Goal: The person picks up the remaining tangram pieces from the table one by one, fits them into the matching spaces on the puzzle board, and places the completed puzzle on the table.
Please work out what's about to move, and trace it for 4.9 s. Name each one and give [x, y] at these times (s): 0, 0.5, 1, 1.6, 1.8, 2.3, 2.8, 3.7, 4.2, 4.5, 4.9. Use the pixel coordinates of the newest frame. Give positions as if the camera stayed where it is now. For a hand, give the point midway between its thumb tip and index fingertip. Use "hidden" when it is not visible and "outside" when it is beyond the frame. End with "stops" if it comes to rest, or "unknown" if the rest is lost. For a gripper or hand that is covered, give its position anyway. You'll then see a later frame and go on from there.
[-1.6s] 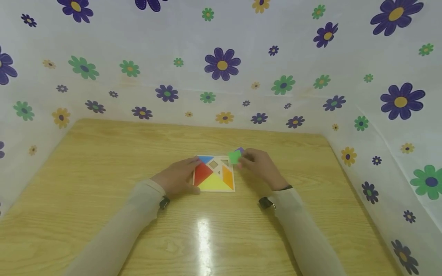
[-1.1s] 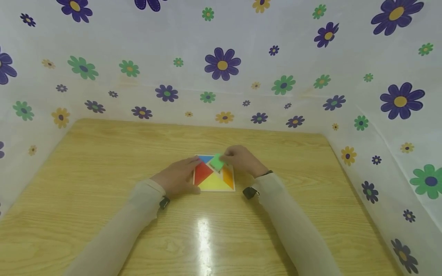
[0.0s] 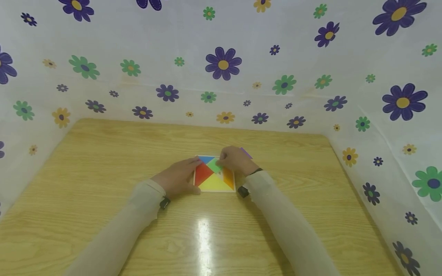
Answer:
small pink triangle tangram piece: [241, 164] [241, 164] [241, 164] [241, 164] [241, 164] [241, 164] [241, 165] [243, 165] [245, 167] [246, 167] [250, 165]
right hand: [221, 162] [219, 162] [238, 155] [253, 159] [248, 163] [244, 164] [242, 165] [243, 167] [246, 167] [247, 166] [251, 165]

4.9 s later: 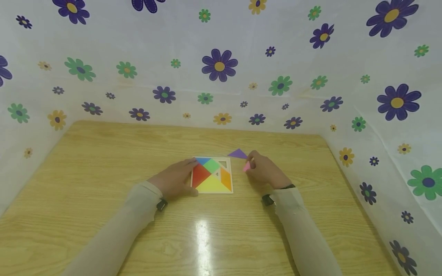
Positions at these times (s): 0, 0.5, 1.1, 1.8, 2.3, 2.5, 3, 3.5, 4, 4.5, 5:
small pink triangle tangram piece: [247, 166] [251, 164] [249, 159] [219, 169] [218, 172] stops
right hand: [249, 166] [251, 163] [249, 156] [223, 165] [221, 167] [221, 168] [220, 169] [220, 170] [220, 169] [227, 163] [239, 163]

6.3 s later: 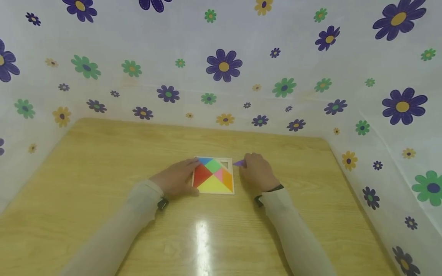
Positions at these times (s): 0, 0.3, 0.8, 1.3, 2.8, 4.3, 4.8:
purple triangle tangram piece: [240, 163] [241, 163] [243, 164] [244, 164] [248, 163] [226, 164] [226, 164]
right hand: [244, 165] [247, 164] [249, 164] [250, 165] [253, 159] [231, 159] [231, 160]

